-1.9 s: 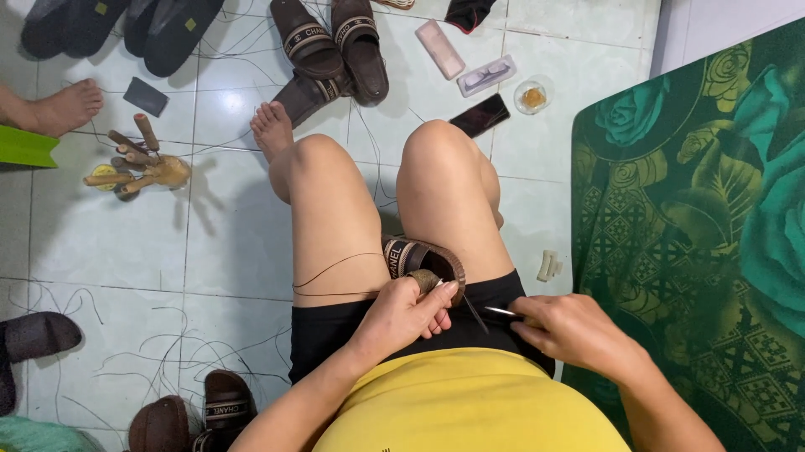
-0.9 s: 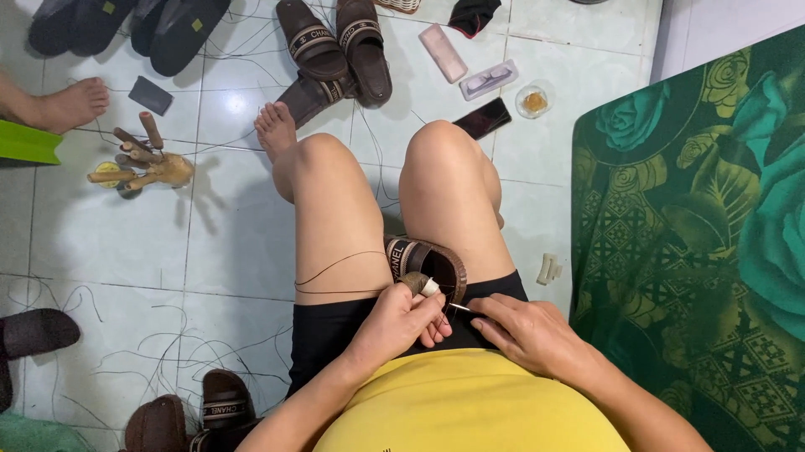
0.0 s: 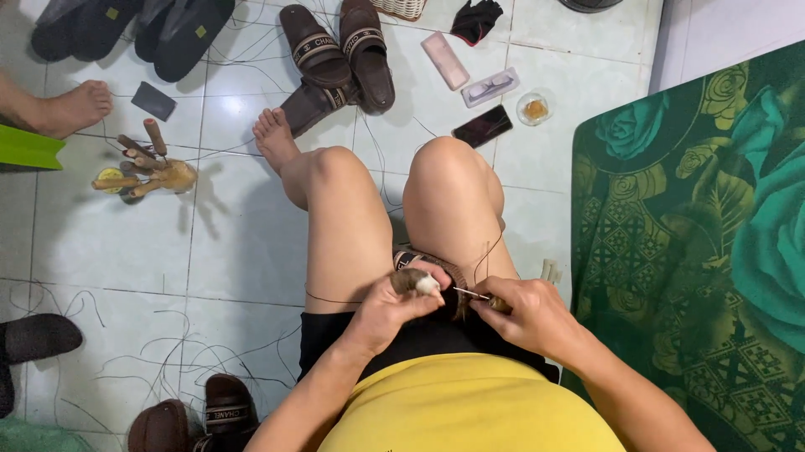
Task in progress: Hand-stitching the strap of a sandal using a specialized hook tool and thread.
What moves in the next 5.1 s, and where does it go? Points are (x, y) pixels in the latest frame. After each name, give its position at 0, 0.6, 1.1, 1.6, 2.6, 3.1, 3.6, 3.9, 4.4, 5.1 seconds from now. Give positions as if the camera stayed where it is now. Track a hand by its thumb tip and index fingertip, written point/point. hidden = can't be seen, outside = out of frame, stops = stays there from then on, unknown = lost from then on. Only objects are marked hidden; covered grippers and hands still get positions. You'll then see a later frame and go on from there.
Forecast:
brown Chanel slide sandal: (429, 267) (435, 276) (435, 276) (435, 276) (449, 286) (446, 283) (440, 271) (436, 267) (435, 270) (435, 274)
wooden-handled hook awl: (493, 301) (496, 293) (565, 312) (538, 321) (509, 300) (500, 295) (501, 296) (498, 298) (496, 302) (516, 315)
dark stitching thread: (484, 256) (457, 261) (364, 260) (343, 267) (335, 267) (334, 263) (335, 270) (336, 273) (336, 291) (335, 293)
left hand: (439, 296)/(439, 293) (431, 176)/(434, 185) (289, 248)/(294, 237) (237, 234)/(237, 231) (468, 279)/(461, 261) (469, 269)/(466, 263) (450, 299)/(436, 292) (451, 317)/(450, 317) (457, 312)/(451, 295) (448, 316)/(447, 304)
right hand: (479, 307)/(477, 299) (474, 306)/(473, 307) (548, 317)/(533, 279) (532, 329)/(506, 299) (522, 312)/(482, 284) (504, 305)/(478, 283) (497, 302)/(478, 288) (496, 303)/(478, 289) (502, 311)/(476, 294) (493, 320)/(493, 310)

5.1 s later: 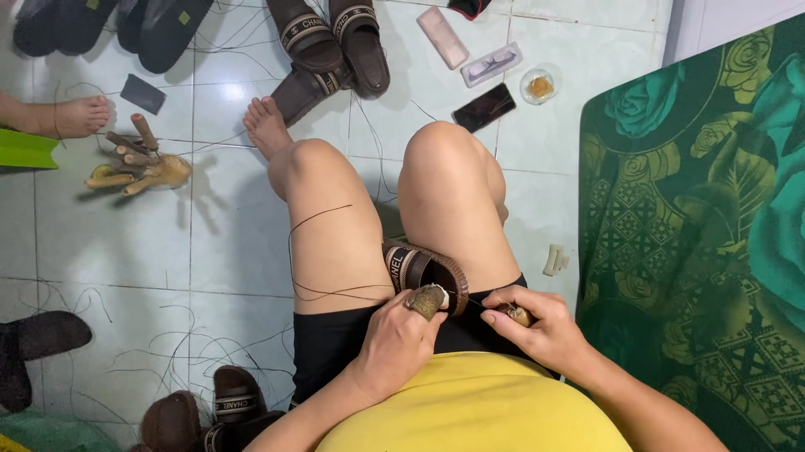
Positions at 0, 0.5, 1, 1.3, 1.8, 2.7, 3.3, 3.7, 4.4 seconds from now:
wooden-handled hook awl: (512, 313) (502, 329) (478, 315) (541, 305) (618, 247) (491, 304) (529, 296) (560, 299) (499, 293)
dark stitching thread: (324, 294) (321, 301) (320, 302) (303, 307) (492, 275) (313, 227) (297, 242) (343, 275) (313, 283)
left hand: (442, 314)/(440, 303) (457, 322)/(449, 334) (447, 309)/(442, 345) (432, 305)/(428, 326) (439, 303)/(438, 288) (415, 193)/(420, 205) (457, 337)/(459, 328) (194, 264)/(204, 267) (441, 277)/(431, 256)
right hand: (488, 318)/(488, 307) (469, 337)/(470, 332) (482, 328)/(473, 308) (542, 297)/(519, 292) (626, 243)/(623, 201) (465, 320)/(465, 318) (512, 306)/(495, 304) (552, 301)/(523, 277) (502, 309)/(472, 284)

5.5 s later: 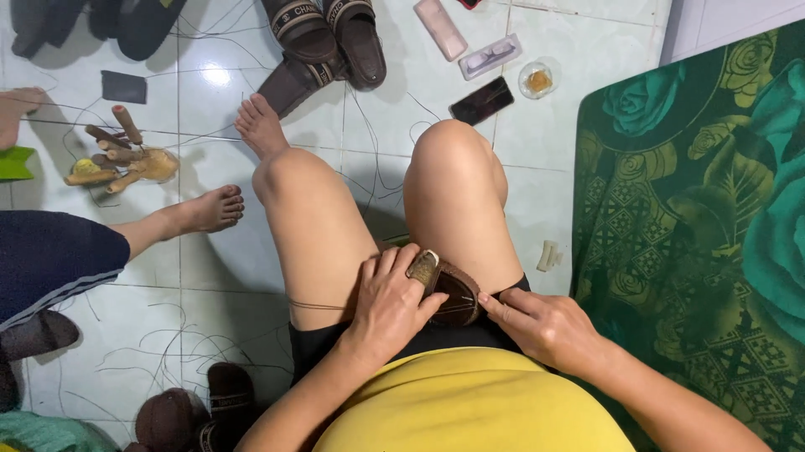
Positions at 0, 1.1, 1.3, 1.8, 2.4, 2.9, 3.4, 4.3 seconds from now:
brown Chanel slide sandal: (443, 286) (428, 252) (427, 264) stops
wooden-handled hook awl: (503, 304) (489, 307) (485, 308) (485, 299) (507, 315) (545, 336) (509, 325) (483, 366)
dark stitching thread: (320, 305) (335, 296) (338, 302) (337, 298) (339, 296) (407, 293) (360, 278) (357, 281)
left hand: (445, 296)/(425, 279) (430, 318)/(421, 316) (437, 327)/(438, 322) (442, 313)/(442, 313) (439, 299)/(433, 284) (392, 273)/(386, 264) (432, 315)/(427, 312) (451, 335)/(434, 341)
right hand: (500, 314)/(483, 296) (482, 312)/(466, 301) (478, 312)/(463, 300) (481, 301)/(465, 292) (508, 330)/(482, 302) (546, 349)/(520, 324) (484, 335)/(483, 329) (463, 379)/(463, 374)

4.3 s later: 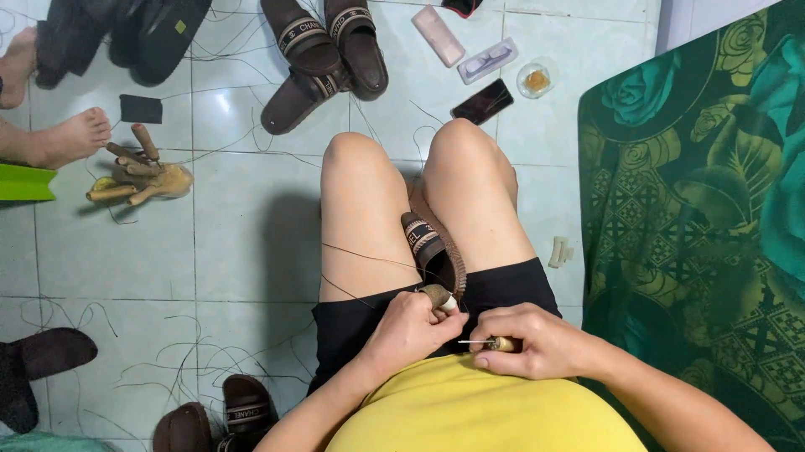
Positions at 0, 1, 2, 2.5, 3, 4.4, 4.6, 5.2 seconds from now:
brown Chanel slide sandal: (435, 246) (435, 246) (435, 246) (435, 246) (435, 246) (434, 237) (436, 234) (434, 224)
wooden-handled hook awl: (497, 343) (504, 309) (464, 307) (624, 266) (492, 294) (489, 292) (492, 289) (499, 287)
dark stitching thread: (367, 257) (366, 257) (362, 256) (501, 288) (351, 236) (347, 260) stops
left hand: (463, 316)/(446, 324) (426, 291)/(429, 311) (422, 293)/(423, 311) (429, 290)/(435, 285) (425, 187)/(431, 197) (454, 295)/(443, 251) (463, 297)/(455, 254) (477, 284)/(462, 251)
right hand: (478, 356)/(477, 352) (512, 320)/(501, 306) (468, 317)/(473, 322) (647, 241)/(643, 207) (467, 305)/(467, 303) (493, 297)/(466, 280) (496, 294)/(468, 278) (511, 297)/(480, 274)

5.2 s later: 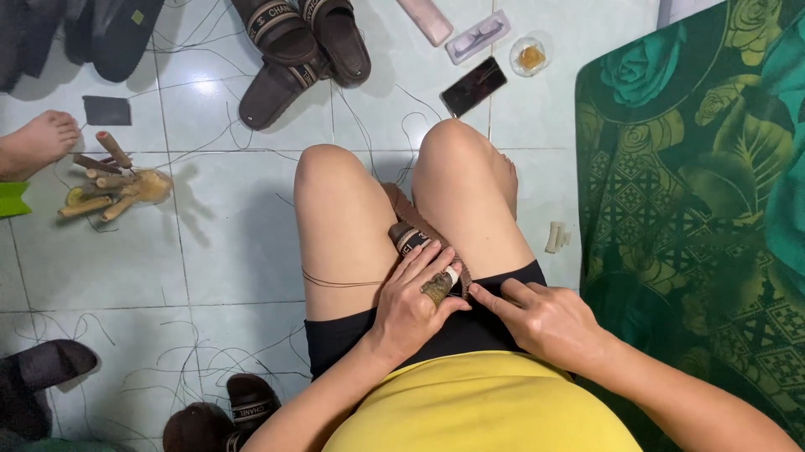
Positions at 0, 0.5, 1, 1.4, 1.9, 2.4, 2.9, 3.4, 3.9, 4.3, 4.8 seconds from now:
brown Chanel slide sandal: (425, 240) (428, 250) (435, 250) (435, 250) (435, 250) (440, 248) (433, 250) (433, 250) (438, 261) (442, 270) (442, 270)
wooden-handled hook awl: (496, 299) (495, 299) (499, 308) (498, 310) (490, 311) (536, 336) (498, 348) (472, 324) (784, 276) (489, 323) (493, 301)
dark stitching thread: (337, 282) (340, 286) (338, 290) (347, 280) (346, 283) (354, 280) (359, 282) (357, 281) (495, 300) (504, 253) (495, 248)
left hand: (472, 301)/(456, 267) (453, 308)/(442, 292) (442, 333)/(442, 327) (448, 322)/(452, 319) (446, 317)/(449, 304) (452, 303)/(448, 294) (462, 327)/(453, 322) (441, 312)/(443, 324) (433, 311)/(438, 300) (442, 315)/(437, 311) (454, 169)/(458, 180)
right hand: (508, 308)/(475, 287) (493, 303)/(472, 288) (494, 311)/(480, 299) (493, 316)/(476, 301) (489, 317)/(470, 302) (544, 351)/(518, 318) (476, 352)/(471, 346) (476, 326)/(471, 325) outside (478, 330)/(473, 319) (469, 313)/(468, 313)

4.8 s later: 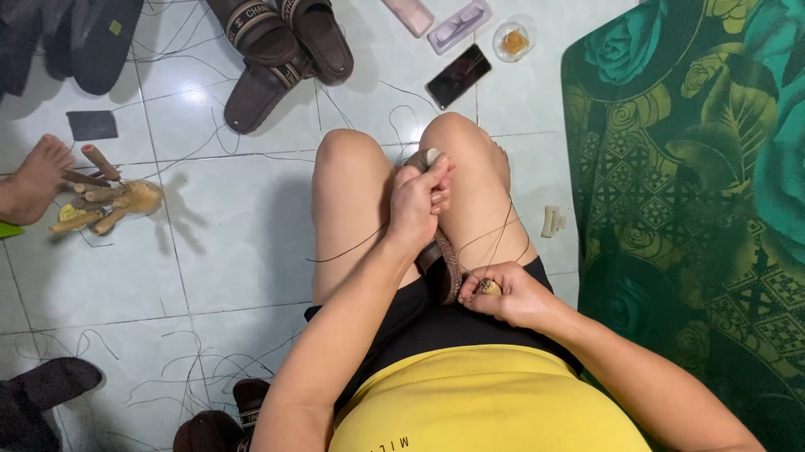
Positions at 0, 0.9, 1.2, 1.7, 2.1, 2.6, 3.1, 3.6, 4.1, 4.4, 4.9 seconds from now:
brown Chanel slide sandal: (439, 261) (439, 261) (421, 244) (424, 236) (424, 230) (425, 241) stops
wooden-handled hook awl: (488, 288) (482, 301) (484, 298) (488, 295) (485, 289) (483, 291) (481, 293) (523, 314) (499, 324) (474, 312) (740, 218)
dark stitching thread: (488, 235) (366, 272) (336, 259) (336, 259) (336, 259) (340, 268) (344, 268) (346, 252) (356, 249) (354, 248) (365, 254)
left hand: (441, 158)/(446, 168) (307, 249)/(292, 233) (456, 313)/(442, 264) (463, 305)/(449, 263) (465, 303)/(452, 259) (446, 317)/(435, 317) (446, 301)/(441, 294) (437, 280)/(430, 280) (454, 312)/(439, 315) (440, 303)/(436, 319) (421, 296)/(425, 291)
right hand: (465, 301)/(464, 301) (486, 305)/(461, 288) (489, 302)/(462, 289) (500, 302)/(471, 290) (488, 295)/(468, 286) (478, 299)/(463, 291) (479, 297)/(462, 289) (533, 327)/(505, 300) (471, 335)/(467, 331) (477, 319)/(477, 315) (772, 191)/(752, 178)

